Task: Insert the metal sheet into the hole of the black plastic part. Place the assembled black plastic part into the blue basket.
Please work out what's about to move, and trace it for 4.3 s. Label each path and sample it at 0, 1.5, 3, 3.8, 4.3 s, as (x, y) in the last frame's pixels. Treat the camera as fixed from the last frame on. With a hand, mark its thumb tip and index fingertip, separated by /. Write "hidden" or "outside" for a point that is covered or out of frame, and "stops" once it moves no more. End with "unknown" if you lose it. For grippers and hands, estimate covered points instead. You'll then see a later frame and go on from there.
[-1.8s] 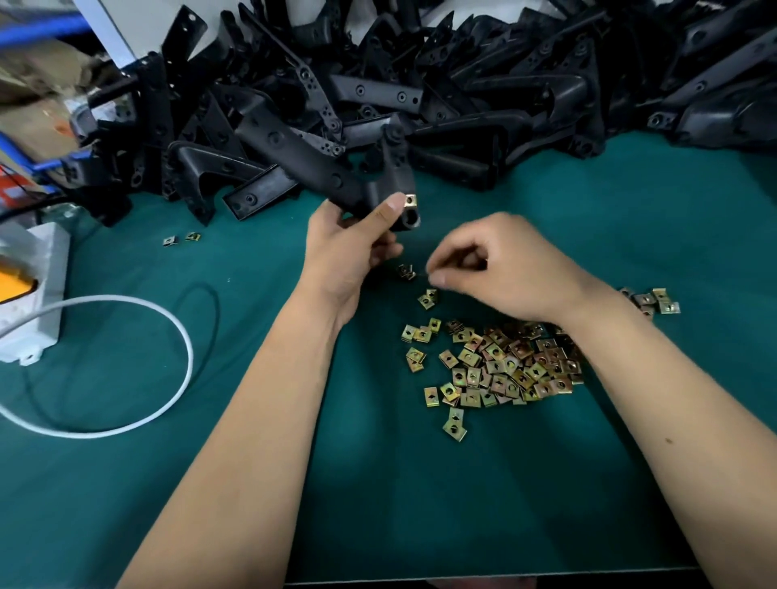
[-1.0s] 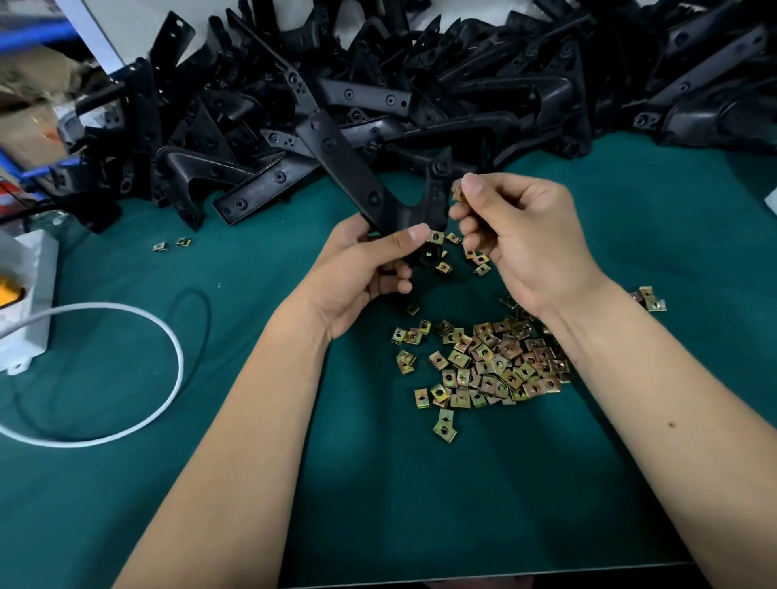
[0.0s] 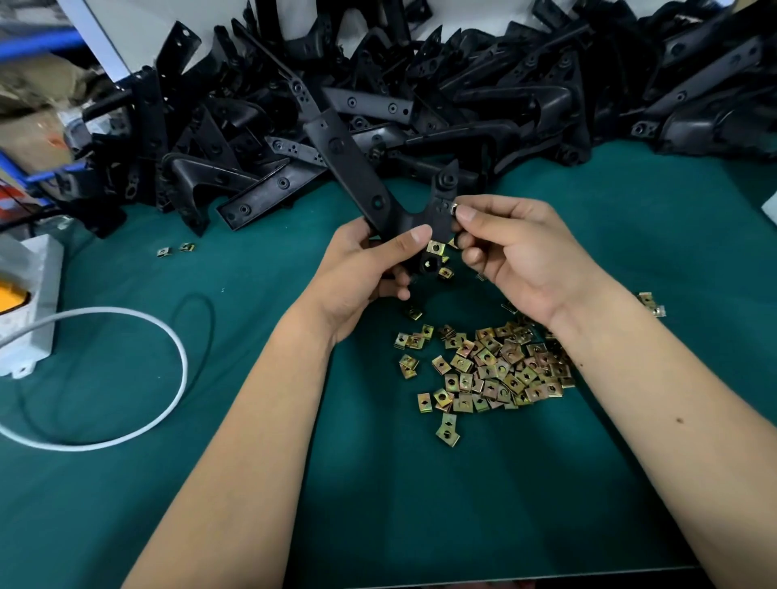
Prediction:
black plastic bracket: (379, 206) (382, 210) (384, 207) outside outside
left hand: (426, 235)/(419, 236) (429, 242)/(418, 244) (436, 207)/(423, 237) outside outside
right hand: (457, 219)/(447, 211) (459, 227)/(453, 222) (468, 198)/(448, 209) outside outside

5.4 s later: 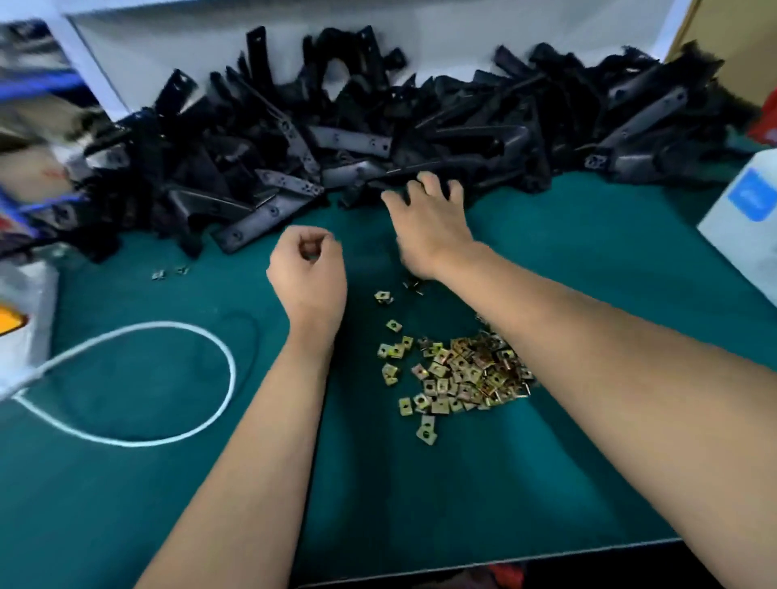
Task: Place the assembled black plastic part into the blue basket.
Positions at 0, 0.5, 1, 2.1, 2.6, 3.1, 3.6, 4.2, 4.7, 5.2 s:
black plastic bracket: (386, 191) (357, 207) (295, 262) (360, 301) (365, 304) (370, 306) (368, 311) (365, 307) (368, 318) (372, 318)
brass metal clip: hidden hidden (378, 350) (412, 251) (413, 253) (422, 254) (423, 260) (413, 249) (425, 263) (423, 272)
left hand: (329, 243)/(334, 241) (329, 198)/(333, 216) (278, 201)/(309, 227) (391, 255)/(398, 258) (396, 258)/(407, 263) (411, 263)/(412, 261) (414, 267)/(421, 260) (392, 243)/(420, 235) (404, 258)/(415, 264) (412, 261)/(414, 263)
right hand: (417, 245)/(398, 197) (360, 221)/(371, 226) (375, 355)/(373, 338) (418, 255)/(422, 243) (419, 255)/(416, 247) (426, 257)/(426, 231) (429, 260)/(425, 226) (417, 246)/(415, 261) (428, 263)/(431, 277) (425, 270)/(431, 281)

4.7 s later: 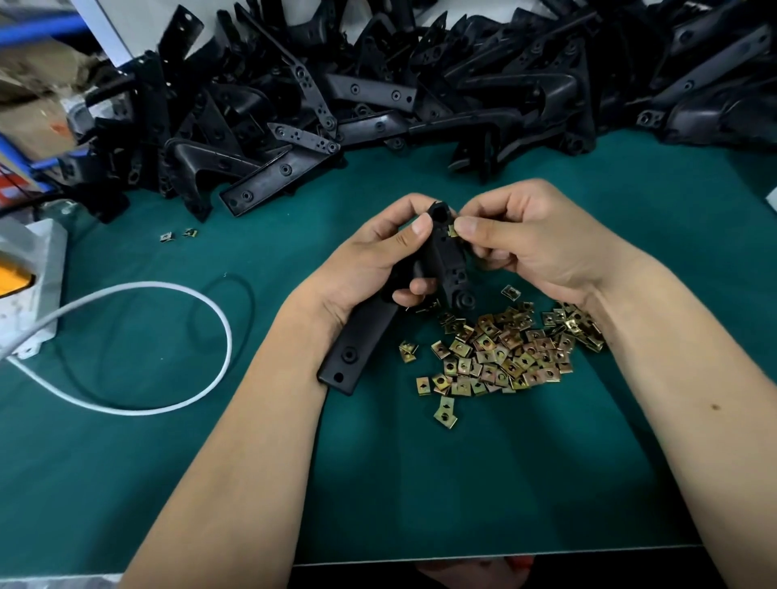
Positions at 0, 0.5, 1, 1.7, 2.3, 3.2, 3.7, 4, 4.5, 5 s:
black plastic bracket: (388, 289) (391, 289) (334, 243) (353, 262) (356, 265) (374, 265) (385, 254) (388, 258) (386, 258) (427, 259)
brass metal clip: (453, 230) (450, 239) (345, 176) (379, 196) (387, 199) (405, 198) (400, 177) (404, 181) (402, 185) (461, 180)
brass metal clip: hidden hidden (406, 265) (428, 222) (426, 226) (432, 228) (431, 206) (434, 211) (432, 214) (486, 214)
left hand: (429, 223)/(441, 230) (438, 226)/(440, 229) (340, 175)/(354, 193) (405, 241)/(388, 221) (415, 246)/(393, 228) (424, 234)/(407, 211) (395, 190)/(397, 180) (399, 193)/(398, 183) (397, 194)/(398, 184) (452, 189)/(449, 185)
right hand: (456, 229)/(459, 245) (451, 237)/(458, 250) (408, 261)/(413, 267) (435, 225)/(427, 214) (435, 226)/(442, 206) (434, 225)/(434, 216) (417, 221)/(434, 219) (419, 225)/(435, 224) (416, 228)/(435, 228) (456, 209)/(483, 241)

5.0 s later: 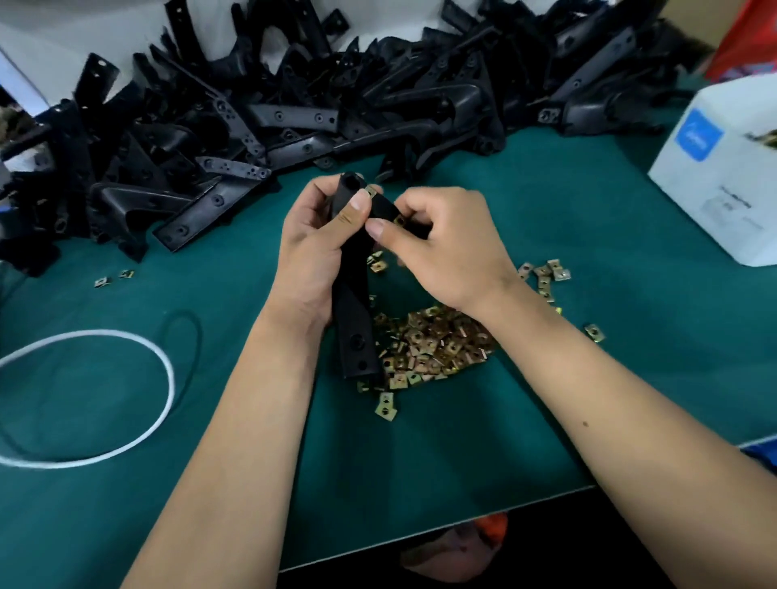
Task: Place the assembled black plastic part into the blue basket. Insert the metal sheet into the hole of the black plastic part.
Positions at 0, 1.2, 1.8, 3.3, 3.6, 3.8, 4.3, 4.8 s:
black plastic bracket: (209, 209) (209, 209) (209, 209) (287, 256) (309, 263) (308, 264) (314, 262) (306, 253)
brass metal clip: hidden hidden hidden hidden (395, 243) (384, 231) (373, 246) (367, 247)
left hand: (367, 201)/(362, 198) outside (338, 214)/(345, 209) (328, 250)/(319, 206) (346, 243)/(339, 208) (340, 239)/(338, 217) (375, 255)/(359, 236) (371, 258)/(347, 244)
right hand: (371, 219)/(402, 244) outside (399, 253)/(392, 255) (364, 274)/(360, 273) (398, 241)/(391, 243) (387, 226)/(385, 233) (377, 243)/(379, 244) (374, 247)/(374, 252)

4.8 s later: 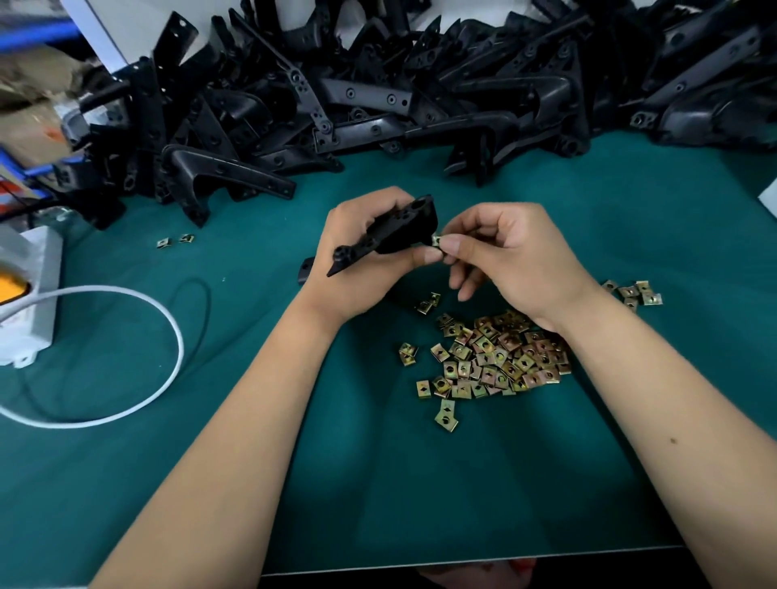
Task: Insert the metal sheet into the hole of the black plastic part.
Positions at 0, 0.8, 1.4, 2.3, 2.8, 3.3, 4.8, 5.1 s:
black plastic bracket: (370, 240) (359, 231) (316, 242) (360, 264) (360, 262) (366, 259) (330, 253) (340, 251)
brass metal clip: (437, 242) (426, 250) (423, 250) (420, 250) (413, 259) (412, 258) (366, 240) (376, 239)
brass metal clip: (424, 389) (424, 389) (424, 389) (424, 389) (424, 389) (424, 389) (415, 377) (425, 240)
left hand: (441, 254)/(417, 236) (421, 264)/(396, 246) (380, 248)/(344, 210) (395, 255)/(391, 194) (389, 242)/(380, 208) (379, 245)/(382, 205) (343, 254)/(343, 170) (379, 231)/(370, 182)
right hand: (445, 243)/(443, 248) (438, 251)/(435, 256) (444, 257)/(453, 244) (426, 252)/(422, 245) (421, 265)/(409, 265) (418, 261)/(413, 263) (403, 386)/(412, 367) (424, 236)/(436, 240)

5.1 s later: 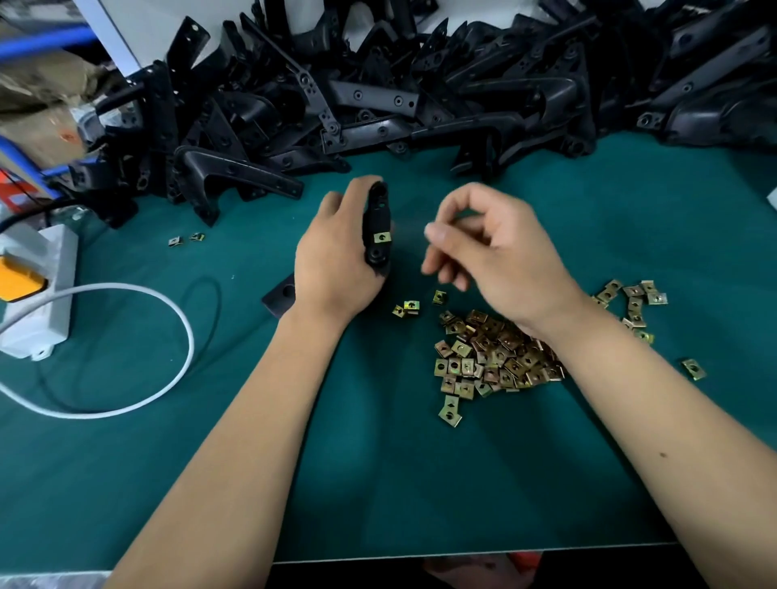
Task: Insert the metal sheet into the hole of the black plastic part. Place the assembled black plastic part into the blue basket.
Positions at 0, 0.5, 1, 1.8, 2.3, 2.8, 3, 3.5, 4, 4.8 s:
black plastic bracket: (347, 249) (383, 258) (385, 262) (394, 263) (403, 266) (382, 254) (382, 254) (542, 227) outside hidden
brass metal clip: (382, 238) (420, 258) (424, 263) (436, 268) (447, 268) (420, 247) (419, 246) hidden hidden hidden
brass metal clip: (431, 238) (442, 222) (440, 227) (448, 228) (448, 227) (419, 208) (418, 206) hidden hidden hidden
left hand: (385, 230)/(377, 182) (431, 258)/(426, 198) (416, 264)/(416, 212) (408, 269)/(421, 213) (411, 258)/(424, 212) (394, 255)/(389, 202) (392, 244)/(385, 203) (611, 183)/(615, 143) outside outside
right hand: (430, 234)/(441, 238) (449, 229)/(448, 222) (445, 233)/(448, 228) (449, 231)/(447, 234) (449, 232)/(448, 239) (425, 244)/(424, 252) (424, 243)/(424, 256) (656, 141)/(622, 183) outside outside

